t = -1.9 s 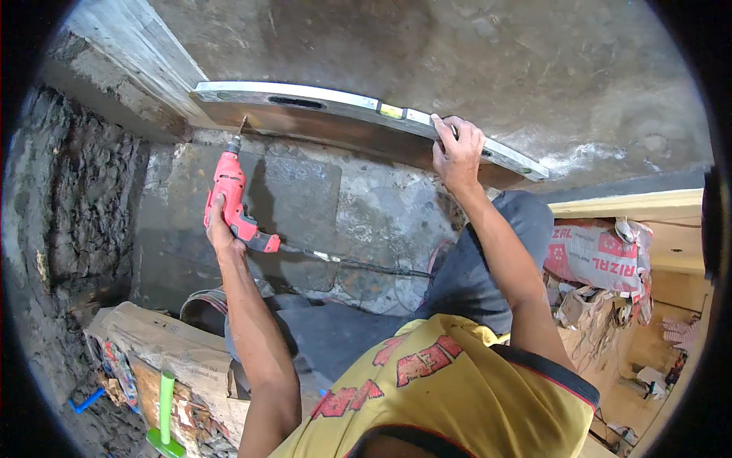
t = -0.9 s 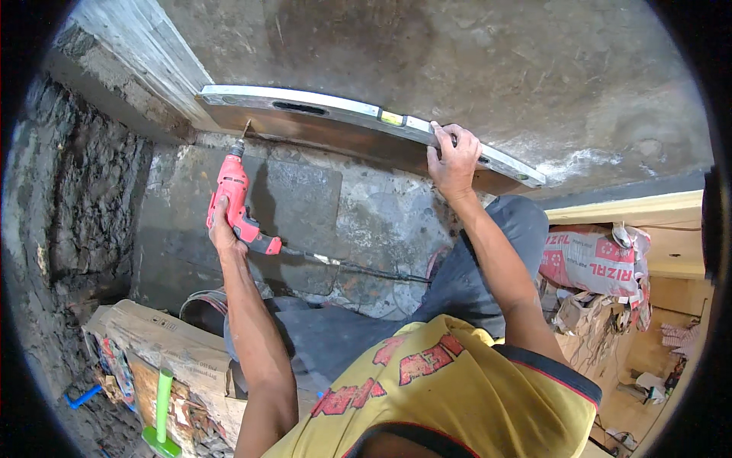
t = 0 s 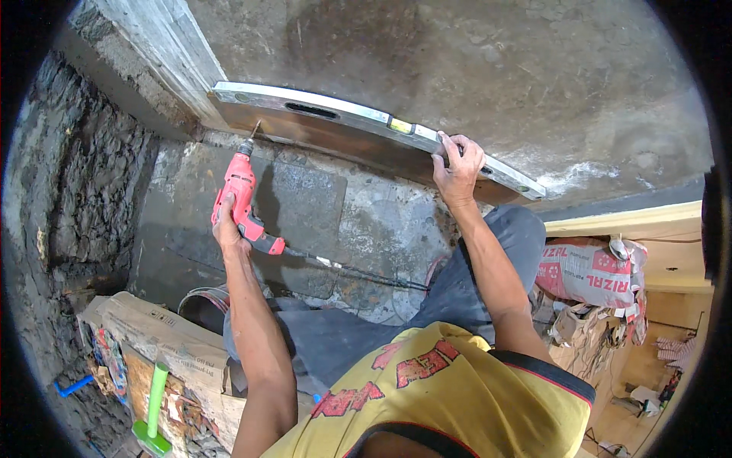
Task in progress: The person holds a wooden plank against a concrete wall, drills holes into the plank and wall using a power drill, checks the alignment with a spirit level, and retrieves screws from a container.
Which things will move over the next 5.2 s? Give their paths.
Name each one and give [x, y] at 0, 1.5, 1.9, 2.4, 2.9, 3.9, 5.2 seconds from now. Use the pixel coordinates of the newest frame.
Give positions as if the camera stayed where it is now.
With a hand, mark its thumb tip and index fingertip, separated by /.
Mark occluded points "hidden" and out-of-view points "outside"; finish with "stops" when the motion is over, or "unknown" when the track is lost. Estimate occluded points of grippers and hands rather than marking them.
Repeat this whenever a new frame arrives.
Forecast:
pink power drill: [239, 192] [244, 189] [246, 188] [236, 204] [239, 213] [245, 189] [248, 189]
silver spirit level: [390, 124] [375, 29] [357, 119] [347, 178] [357, 182] [250, 74] [409, 128]
right hand: [439, 155]/[442, 131] [437, 108]/[446, 69] [397, 160]/[398, 126] [387, 209]/[391, 171] [394, 209]/[397, 173] [302, 105]/[287, 81] [453, 147]/[442, 126]

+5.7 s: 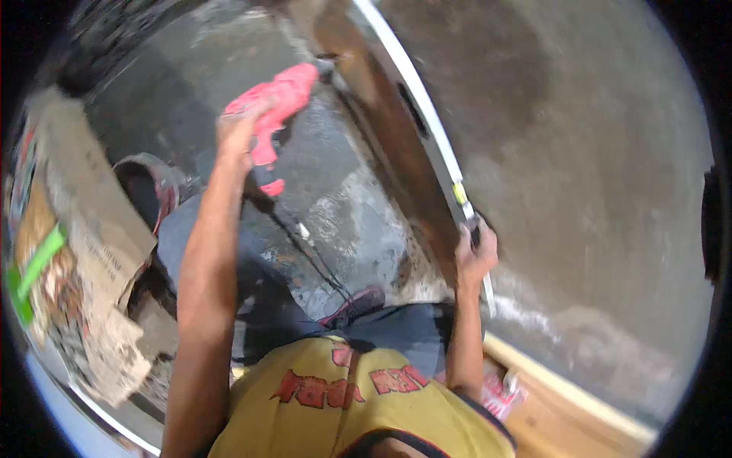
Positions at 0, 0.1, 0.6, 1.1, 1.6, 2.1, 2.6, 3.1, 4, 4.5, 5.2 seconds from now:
pink power drill: [274, 105] [272, 104] [261, 98] [261, 93] [271, 95] [273, 95] [270, 95] [269, 97] [275, 100] stops
silver spirit level: [453, 183] [446, 183] [448, 178] [445, 175] [447, 176] [447, 174] [447, 174] [445, 174] [433, 147] [318, 112] [573, 18]
right hand: [465, 225]/[475, 212] [461, 224]/[472, 212] [457, 221]/[472, 213] [456, 224]/[470, 212] [456, 224]/[473, 211] [456, 223]/[473, 211] [456, 223]/[473, 210] [454, 223]/[469, 210] [452, 222]/[479, 203] [370, 144]/[348, 84] unknown

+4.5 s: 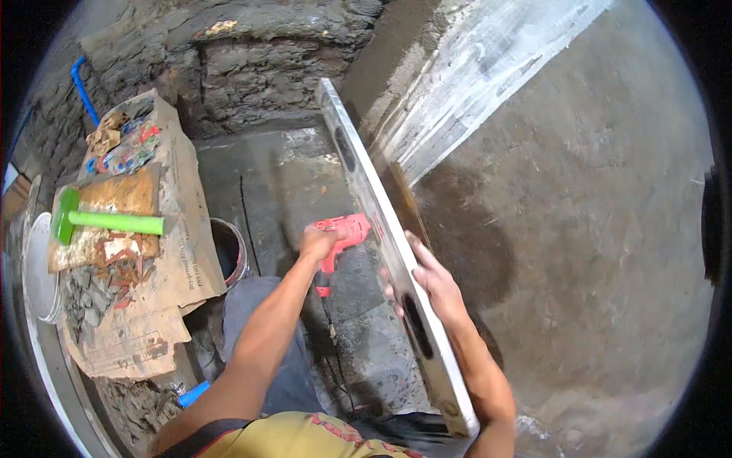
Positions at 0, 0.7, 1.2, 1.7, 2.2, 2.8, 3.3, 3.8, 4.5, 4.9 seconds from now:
silver spirit level: [389, 246] [465, 230] [512, 277] [464, 300] [454, 294] [458, 308] [454, 310] [453, 307] [454, 311] [443, 311]
left hand: [345, 230]/[337, 229] [351, 228]/[342, 227] [348, 229]/[340, 226] [346, 230]/[339, 226] [349, 229]/[339, 223] [346, 228]/[339, 223] [345, 225]/[338, 223] [339, 222]/[336, 218] [347, 226]/[340, 221] [340, 259]/[350, 237]
right hand: [414, 267]/[405, 235] [584, 222]/[581, 184] [514, 281]/[529, 237] [462, 305]/[476, 283] [453, 308]/[461, 281] [461, 331]/[467, 319] [466, 360]/[475, 356] stops

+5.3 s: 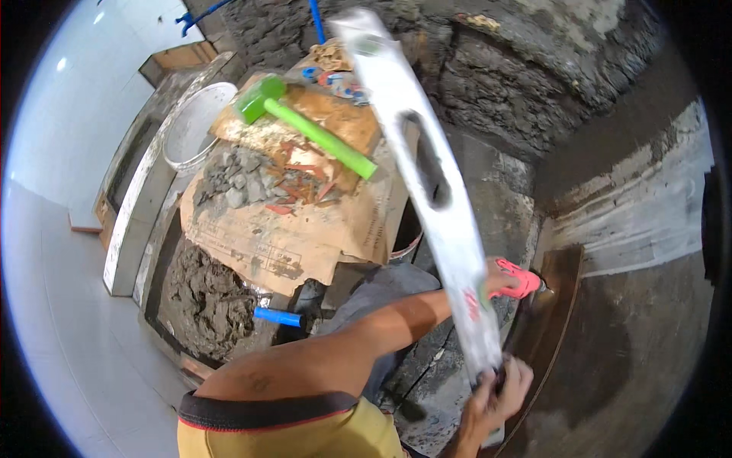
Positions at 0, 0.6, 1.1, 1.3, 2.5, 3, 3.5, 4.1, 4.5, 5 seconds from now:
pink power drill: [515, 281] [516, 280] [513, 276] [502, 269] [510, 279] [505, 277] stops
silver spirit level: [467, 281] [291, 161] [297, 154] [309, 157] [295, 147] stops
brown wooden plank: [540, 343] [540, 343] [540, 343] [540, 343] [520, 375] [521, 373] [524, 372] stops
left hand: [515, 296]/[507, 283] [515, 277]/[507, 271] [516, 273]/[511, 264] [513, 271]/[511, 270] [513, 275]/[511, 265] [508, 275]/[502, 270] [505, 271]/[501, 270] [505, 263]/[504, 272] [507, 259]/[507, 276] [499, 251]/[502, 272]
right hand: [492, 369]/[505, 357] [353, 182]/[356, 169] [357, 166]/[357, 154] [387, 200]/[391, 192] [510, 380]/[500, 368] [511, 379]/[498, 368] [512, 380]/[500, 368] [510, 381]/[501, 369] [509, 384]/[503, 372] [508, 381]/[504, 375]

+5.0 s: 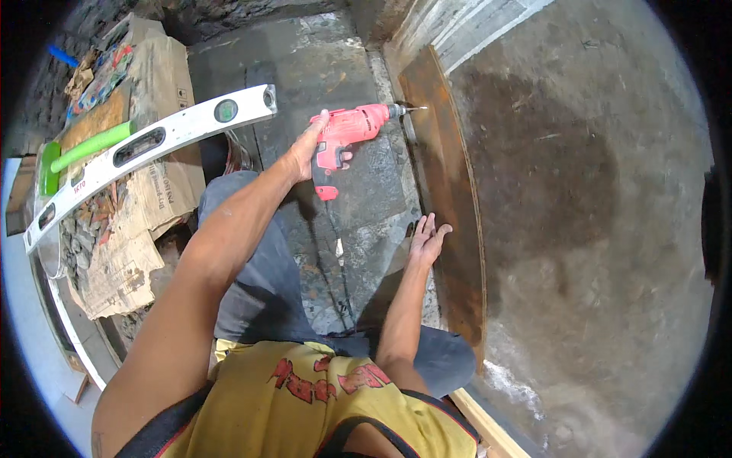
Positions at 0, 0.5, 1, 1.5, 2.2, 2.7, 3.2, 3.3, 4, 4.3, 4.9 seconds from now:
left hand: [326, 107]/[350, 124] [335, 108]/[350, 129] [336, 110]/[350, 130] [340, 112]/[348, 128] [342, 113]/[348, 129] [343, 114]/[348, 131] stops

